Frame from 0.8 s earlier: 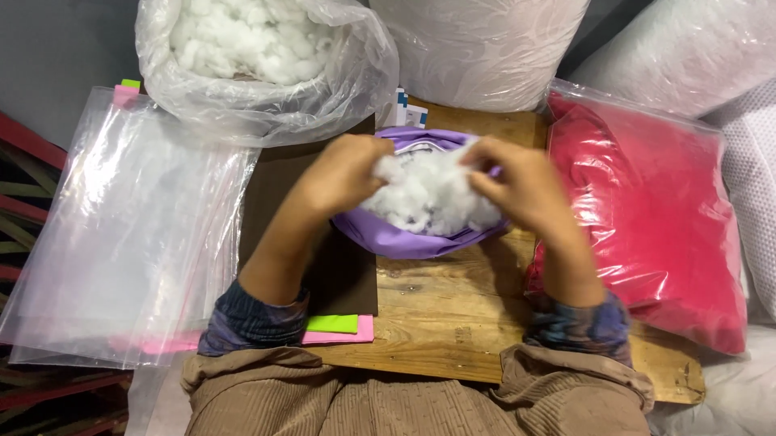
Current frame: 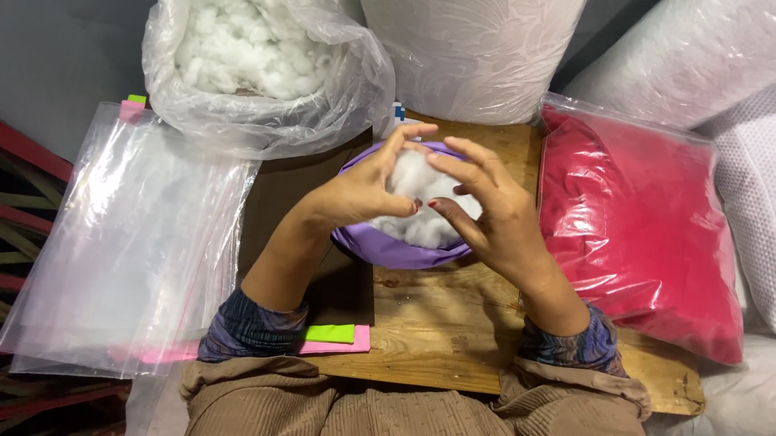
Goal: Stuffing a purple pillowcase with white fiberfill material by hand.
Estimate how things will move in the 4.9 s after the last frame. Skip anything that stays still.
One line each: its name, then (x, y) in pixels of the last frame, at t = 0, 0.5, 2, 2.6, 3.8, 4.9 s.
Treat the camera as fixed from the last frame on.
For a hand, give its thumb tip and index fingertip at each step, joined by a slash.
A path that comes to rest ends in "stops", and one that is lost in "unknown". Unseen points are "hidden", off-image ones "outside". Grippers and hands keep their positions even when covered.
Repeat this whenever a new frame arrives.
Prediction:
clump of white fiberfill: (418, 179) (436, 176) (445, 172) (499, 159) hidden hidden
left hand: (412, 216)/(434, 133) (422, 182)/(432, 173) (437, 198)/(443, 146) (404, 186)/(406, 173) (446, 224)/(447, 188) (386, 188)/(394, 162)
right hand: (428, 201)/(427, 157) (475, 168)/(466, 164) (471, 175)/(477, 160) (507, 162)/(512, 154) (466, 188)/(469, 165) (429, 184)/(424, 154)

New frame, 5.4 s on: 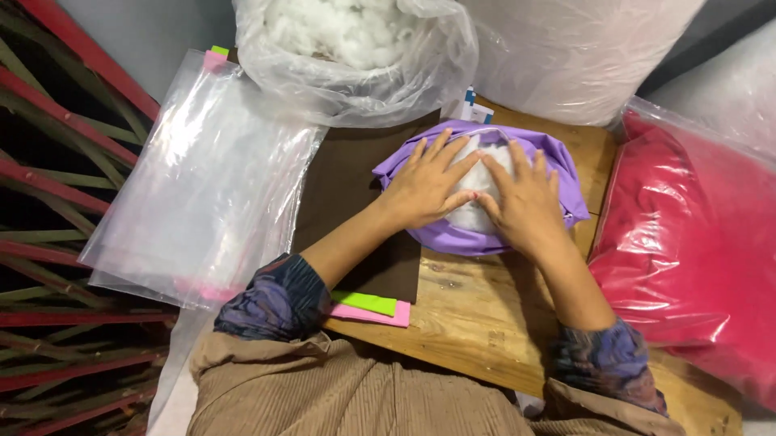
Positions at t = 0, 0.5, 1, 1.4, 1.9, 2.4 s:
left hand: (474, 197)/(482, 154) (359, 61)/(351, 32) (367, 55)/(370, 60) (391, 41)/(398, 25) (444, 124)/(451, 97) (294, 50)/(296, 31)
right hand: (477, 196)/(484, 157) (395, 96)/(394, 63) (398, 51)/(396, 59) (433, 50)/(437, 71) (525, 173)/(529, 166) (398, 152)/(397, 122)

